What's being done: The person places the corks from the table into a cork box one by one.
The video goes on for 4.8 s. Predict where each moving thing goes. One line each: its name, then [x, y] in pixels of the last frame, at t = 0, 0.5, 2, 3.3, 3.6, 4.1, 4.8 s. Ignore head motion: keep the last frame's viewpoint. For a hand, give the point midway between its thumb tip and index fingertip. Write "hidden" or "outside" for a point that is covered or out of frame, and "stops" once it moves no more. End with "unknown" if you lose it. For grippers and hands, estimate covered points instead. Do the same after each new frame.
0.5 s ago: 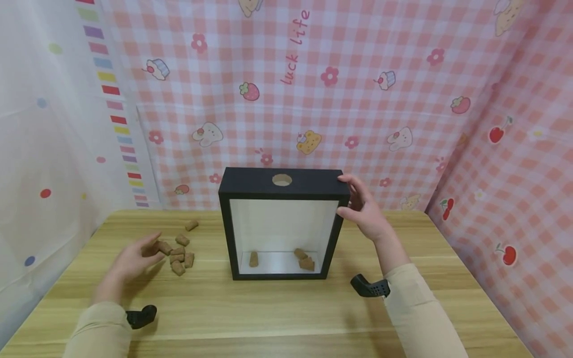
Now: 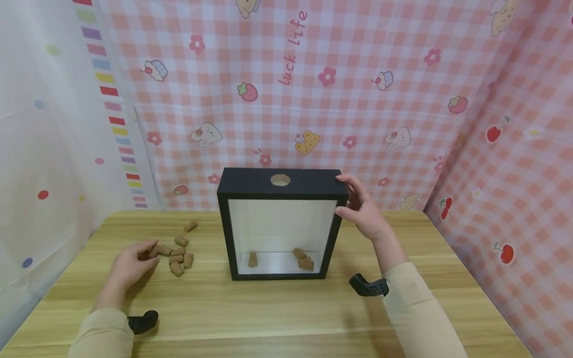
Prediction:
brown cork: [153, 252] [150, 253] [186, 185] [276, 173] [283, 178] [281, 266] [281, 266]
left hand: [163, 246] [157, 249] [189, 185] [271, 172] [277, 174] [273, 174] [211, 170]

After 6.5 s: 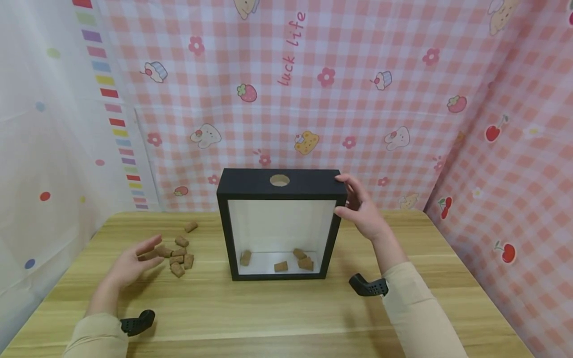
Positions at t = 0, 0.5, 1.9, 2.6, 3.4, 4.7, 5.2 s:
brown cork: [164, 252] [165, 253] [169, 219] [196, 174] [260, 167] [262, 253] [262, 253]
left hand: [168, 244] [169, 249] [170, 217] [194, 174] [256, 165] [252, 173] [208, 176]

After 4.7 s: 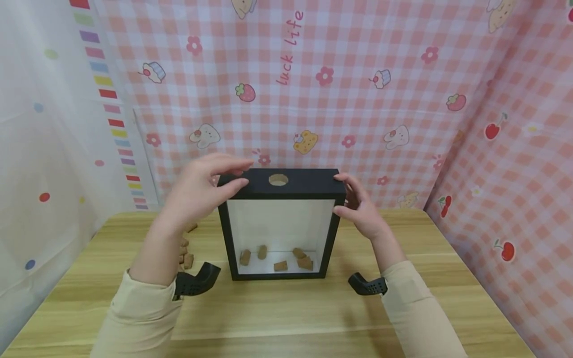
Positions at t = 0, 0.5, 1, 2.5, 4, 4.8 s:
brown cork: [177, 269] [177, 269] [177, 269] [177, 269] [174, 259] [180, 203]
left hand: [250, 173] [207, 176] [194, 208] [181, 262] [180, 255] [182, 198]

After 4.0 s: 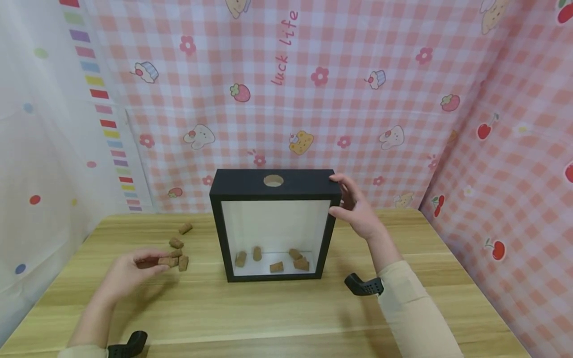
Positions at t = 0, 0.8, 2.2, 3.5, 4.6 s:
brown cork: [168, 262] [174, 205] [270, 170] [290, 257] [290, 257]
left hand: [174, 257] [176, 200] [267, 167] [189, 177] [174, 252]

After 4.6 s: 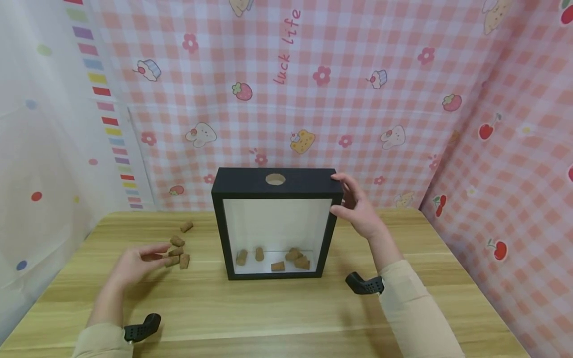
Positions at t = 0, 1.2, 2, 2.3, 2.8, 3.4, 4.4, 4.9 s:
brown cork: [172, 261] [170, 261] [170, 240] [177, 227] [183, 201] [212, 171] [271, 171] [268, 255]
left hand: [175, 250] [173, 257] [170, 236] [176, 224] [181, 196] [210, 170] [269, 168] [267, 166]

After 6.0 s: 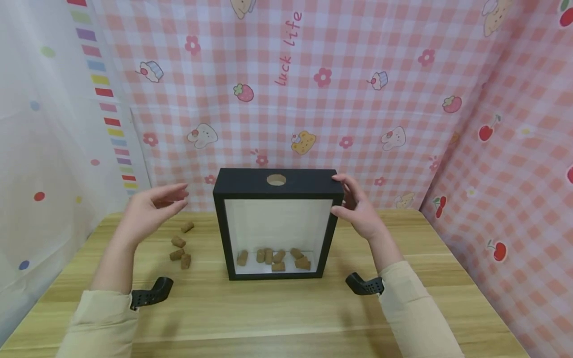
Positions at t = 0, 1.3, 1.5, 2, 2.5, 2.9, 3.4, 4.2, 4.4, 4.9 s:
brown cork: [176, 255] [176, 255] [177, 253] [176, 254] [171, 251] [170, 233] [176, 205] [210, 158] [230, 159] [264, 167]
left hand: [191, 192] [180, 249] [181, 250] [180, 252] [174, 247] [172, 230] [178, 203] [207, 157] [225, 156] [259, 164]

